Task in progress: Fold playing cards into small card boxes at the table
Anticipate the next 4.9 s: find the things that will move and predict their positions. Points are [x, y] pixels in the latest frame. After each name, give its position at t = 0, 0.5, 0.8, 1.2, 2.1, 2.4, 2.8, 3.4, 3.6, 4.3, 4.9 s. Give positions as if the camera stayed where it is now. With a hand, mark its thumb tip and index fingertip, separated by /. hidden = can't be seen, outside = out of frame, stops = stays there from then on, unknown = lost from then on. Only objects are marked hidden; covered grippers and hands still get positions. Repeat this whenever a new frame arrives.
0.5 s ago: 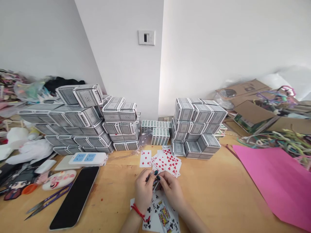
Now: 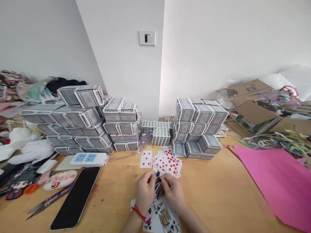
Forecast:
folded playing-card box with face-card print: [158, 183] [158, 183] [158, 183] [159, 173] [157, 178] [157, 185] [159, 187] [161, 179] stops
left hand: [156, 174]/[157, 183] [156, 174]/[158, 178] [156, 174]/[157, 182] [156, 173]/[154, 168] [152, 171]/[153, 171] [155, 174]/[157, 176] [157, 175]/[160, 176] [157, 172]/[158, 171] [155, 173]/[156, 175] stops
right hand: [160, 177]/[159, 186] [161, 177]/[161, 186] [161, 178]/[159, 186] [168, 171]/[164, 174] [165, 173]/[164, 174] [161, 177]/[161, 181] [161, 177]/[160, 182] [167, 173]/[166, 173] [167, 173]/[167, 174] [168, 172]/[167, 172] [166, 174]/[166, 174]

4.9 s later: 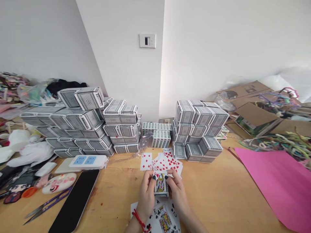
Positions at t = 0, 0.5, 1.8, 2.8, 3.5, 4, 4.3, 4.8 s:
left hand: [157, 179]/[159, 179] [157, 177]/[159, 177] [156, 180]/[159, 180] [156, 182]/[153, 183] [156, 179]/[159, 178] [155, 178]/[159, 181] [155, 178]/[161, 180] [158, 179]/[158, 172]
right hand: [166, 176]/[167, 177] [167, 177]/[167, 175] [165, 177]/[166, 179] [162, 181]/[162, 182] [165, 178]/[166, 179] [166, 179]/[166, 179] [165, 174]/[163, 176] [164, 176]/[162, 178]

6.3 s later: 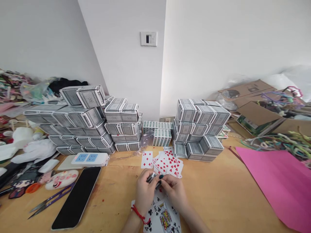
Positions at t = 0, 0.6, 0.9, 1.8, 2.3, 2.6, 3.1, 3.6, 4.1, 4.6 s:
left hand: [158, 175]/[157, 179] [158, 175]/[161, 177] [158, 176]/[161, 180] [159, 178]/[163, 177] [158, 177]/[163, 175] [159, 177]/[161, 175] [156, 179]/[160, 174] [152, 178]/[158, 173] [153, 175]/[156, 176] [160, 175]/[159, 182]
right hand: [160, 179]/[160, 186] [161, 179]/[158, 187] [161, 179]/[160, 189] [162, 177]/[159, 183] [164, 175]/[163, 179] [166, 175]/[163, 177] [166, 176]/[165, 178] [166, 180]/[164, 182] [165, 179]/[164, 180] [163, 179]/[161, 185]

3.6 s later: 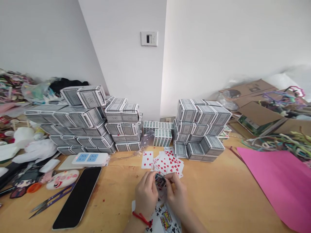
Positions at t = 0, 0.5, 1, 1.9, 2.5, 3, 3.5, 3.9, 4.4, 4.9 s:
folded playing-card box with face-card print: [160, 181] [160, 181] [161, 185] [162, 178] [162, 179] [163, 181] [164, 178] [163, 175] [163, 176] [163, 181]
left hand: [153, 178]/[158, 173] [153, 175]/[157, 176] [160, 175]/[160, 182] [158, 172]/[160, 178] [155, 174]/[156, 181] [160, 176]/[159, 190] [161, 176]/[160, 187] [160, 175]/[157, 168] [155, 175]/[159, 167] [158, 174]/[160, 173]
right hand: [166, 180]/[164, 182] [166, 179]/[164, 180] [163, 180]/[161, 185] [169, 172]/[168, 177] [166, 178]/[163, 185] [167, 176]/[165, 186] [167, 173]/[167, 182] [165, 176]/[164, 179] [167, 177]/[167, 172] [168, 174]/[163, 176]

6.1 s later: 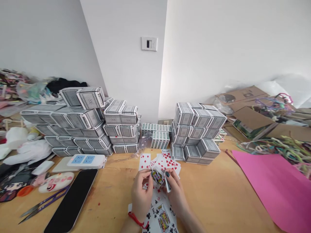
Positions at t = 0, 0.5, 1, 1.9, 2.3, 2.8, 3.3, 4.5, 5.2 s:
folded playing-card box with face-card print: [160, 178] [163, 178] [165, 180] [169, 180] [165, 181] [163, 182] stops
left hand: [150, 177]/[151, 174] [152, 178]/[154, 167] [160, 181]/[161, 176] [165, 188]/[161, 170] [160, 190]/[160, 170] [159, 193]/[163, 173] stops
right hand: [167, 175]/[166, 174] [170, 175]/[164, 168] [170, 175]/[165, 169] [177, 173]/[167, 172] [172, 175]/[165, 171] [165, 175]/[163, 169] [166, 175]/[163, 171] [164, 176]/[164, 170] [164, 178]/[164, 171]

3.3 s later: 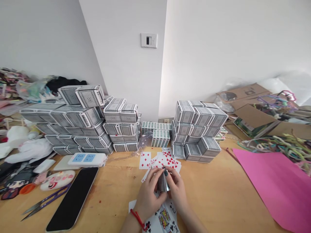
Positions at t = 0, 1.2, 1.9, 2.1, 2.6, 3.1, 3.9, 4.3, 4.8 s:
right hand: [166, 173]/[164, 169] [165, 175]/[164, 168] [164, 176]/[164, 169] [164, 177]/[164, 169] [163, 178]/[164, 170] [164, 179]/[164, 170] [164, 178]/[166, 168] [164, 178]/[166, 169] [164, 180]/[163, 167]

